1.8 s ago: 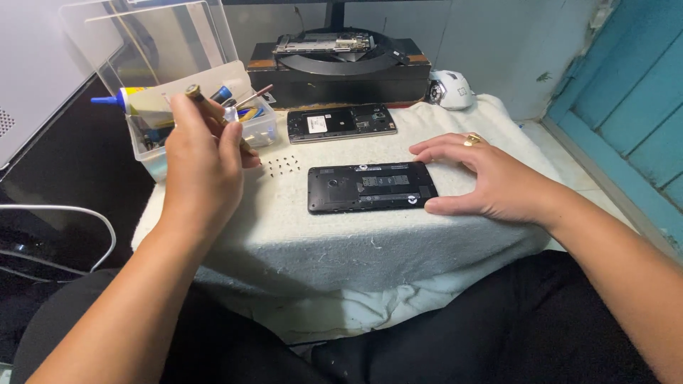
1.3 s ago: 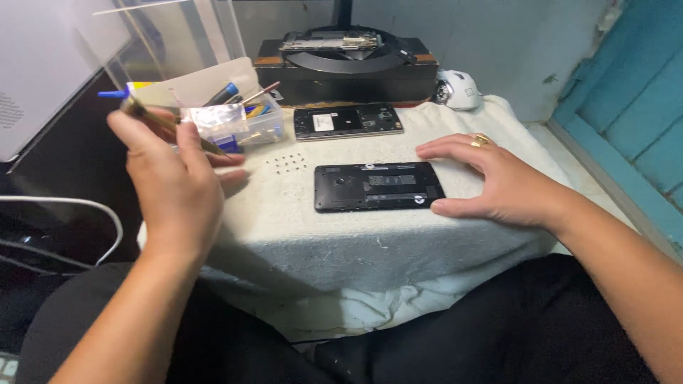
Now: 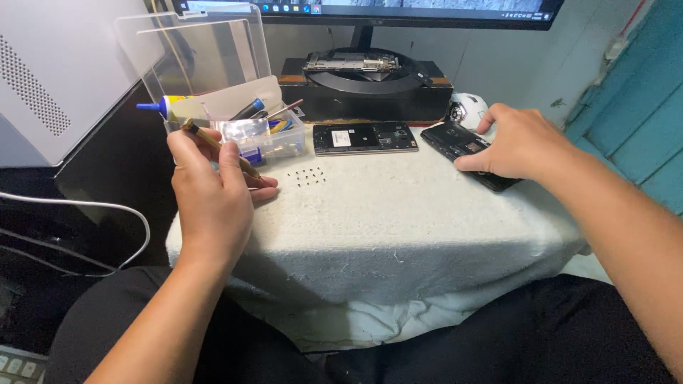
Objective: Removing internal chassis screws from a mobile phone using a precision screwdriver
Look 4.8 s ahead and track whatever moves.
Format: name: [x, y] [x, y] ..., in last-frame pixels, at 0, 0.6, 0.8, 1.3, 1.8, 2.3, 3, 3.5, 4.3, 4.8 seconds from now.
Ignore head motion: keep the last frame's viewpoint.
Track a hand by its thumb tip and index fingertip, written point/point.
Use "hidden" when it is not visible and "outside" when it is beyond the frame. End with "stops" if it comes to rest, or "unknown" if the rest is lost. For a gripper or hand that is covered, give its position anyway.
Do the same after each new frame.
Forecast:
brass precision screwdriver: [227, 154] [232, 155] [230, 154] [231, 154] [233, 155] [307, 136] [344, 147] [357, 142] [351, 142] [313, 133]
black phone with white label: [365, 138] [365, 138] [361, 138] [396, 145] [418, 195] [417, 208] stops
left hand: [227, 144]/[216, 143] [230, 144]/[224, 144] [231, 145]/[224, 143] [233, 144]/[225, 144] [234, 144]/[228, 142] [323, 142]/[285, 86] [347, 157]/[347, 99] [349, 153]/[367, 96] [351, 159]/[356, 97] [320, 140]/[284, 77]
right hand: [458, 164]/[484, 137] [366, 156]/[358, 146] [374, 153]/[371, 150] [409, 156]/[404, 150] [412, 222]/[412, 181] [418, 235]/[414, 190] stops

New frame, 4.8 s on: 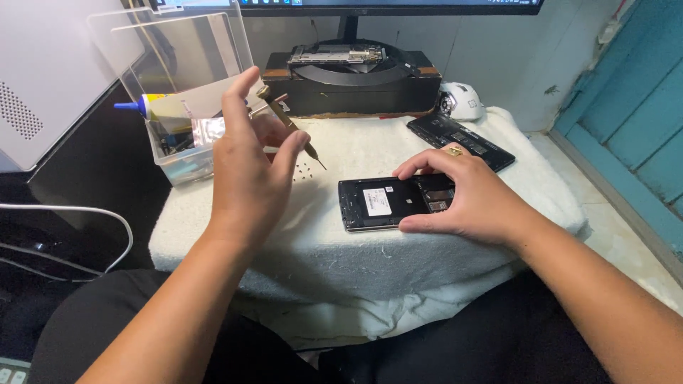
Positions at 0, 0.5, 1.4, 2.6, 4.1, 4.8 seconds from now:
brass precision screwdriver: [293, 129] [322, 137] [338, 135] [239, 130] [231, 135] [223, 126]
left hand: [301, 136]/[260, 72] [324, 149]/[313, 94] [336, 154]/[346, 85] [251, 137]/[236, 122] [239, 131]/[226, 126] [234, 121]/[218, 118]

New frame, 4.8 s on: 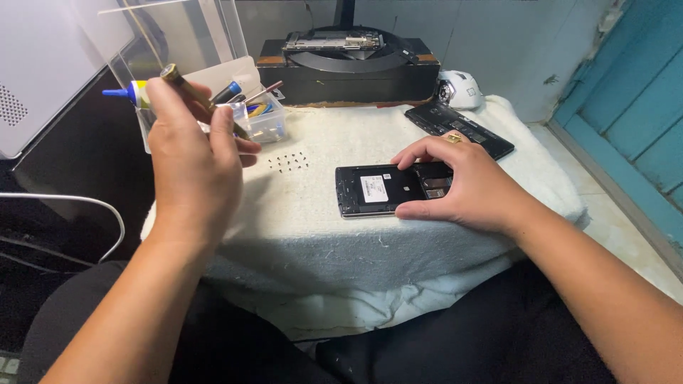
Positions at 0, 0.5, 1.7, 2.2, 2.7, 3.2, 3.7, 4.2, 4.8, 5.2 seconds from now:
brass precision screwdriver: [213, 111] [311, 138] [335, 132] [328, 132] [259, 117] [246, 129] [263, 127] [309, 146] [323, 146] [329, 146]
left hand: [225, 106]/[208, 102] [317, 141]/[290, 87] [339, 150]/[339, 79] [333, 152]/[328, 77] [273, 128]/[250, 83] [254, 131]/[242, 125] [272, 130]/[247, 100] [318, 152]/[288, 94] [328, 156]/[319, 93] [333, 157]/[328, 92]

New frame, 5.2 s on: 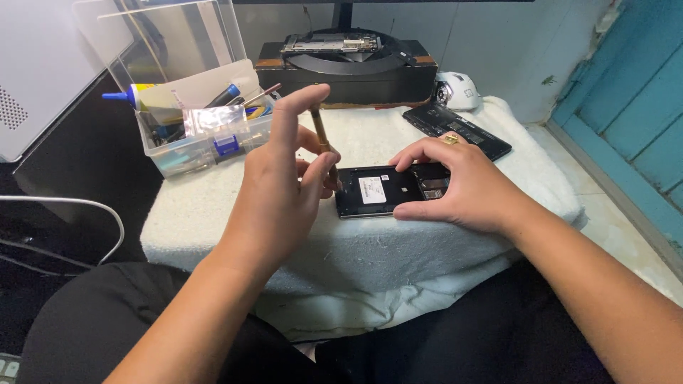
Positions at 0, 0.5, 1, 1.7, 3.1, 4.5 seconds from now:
brass precision screwdriver: [326, 148] [318, 149] [322, 146] [333, 145] [327, 146] [232, 122]
left hand: [330, 159]/[324, 95] [320, 159]/[312, 99] [329, 158]/[321, 97] [326, 156]/[343, 95] [327, 162]/[331, 91] [240, 120]/[226, 120]

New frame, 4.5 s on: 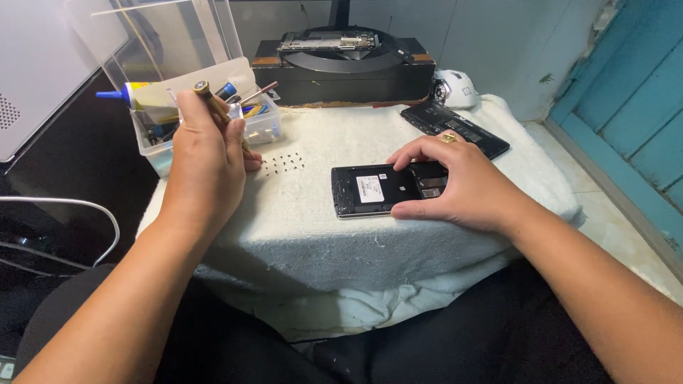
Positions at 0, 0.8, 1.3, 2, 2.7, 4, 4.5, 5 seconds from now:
brass precision screwdriver: [228, 121] [306, 155] [325, 155] [347, 152] [340, 152] [319, 153] [281, 134] [213, 130]
black phone with white label: [397, 189] [397, 189] [397, 189] [397, 189] [397, 189] [383, 184] stops
left hand: [236, 119]/[222, 118] [318, 157]/[285, 100] [333, 167]/[315, 104] [351, 170]/[359, 104] [341, 174]/[345, 99] [317, 179]/[317, 96] [303, 154]/[249, 69] [229, 133]/[211, 126]
right hand: [395, 211]/[397, 173] [394, 212]/[398, 176] [396, 212]/[398, 175] [394, 212]/[398, 174] [393, 213]/[398, 173] [376, 208]/[382, 173] stops

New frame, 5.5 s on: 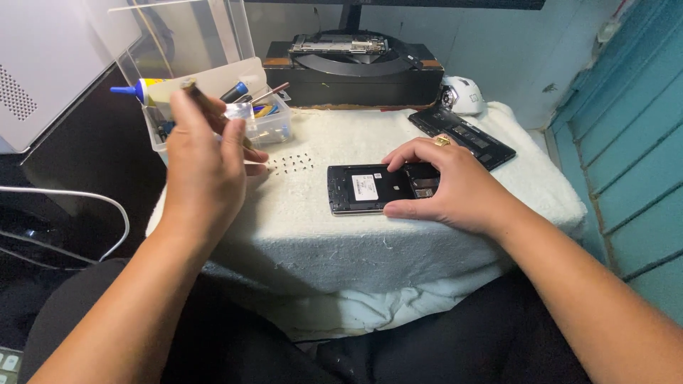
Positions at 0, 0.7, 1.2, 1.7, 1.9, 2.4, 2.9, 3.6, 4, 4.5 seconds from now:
brass precision screwdriver: [225, 125] [305, 160] [323, 159] [332, 158] [330, 157] [331, 158] [334, 158] [332, 158] [327, 159] [240, 131]
left hand: [238, 118]/[222, 114] [317, 168]/[287, 107] [322, 175]/[325, 105] [328, 175]/[342, 105] [329, 169]/[336, 102] [337, 179]/[339, 104] [335, 177]/[343, 101] [336, 180]/[339, 105] [332, 183]/[327, 99] [252, 138]/[240, 123]

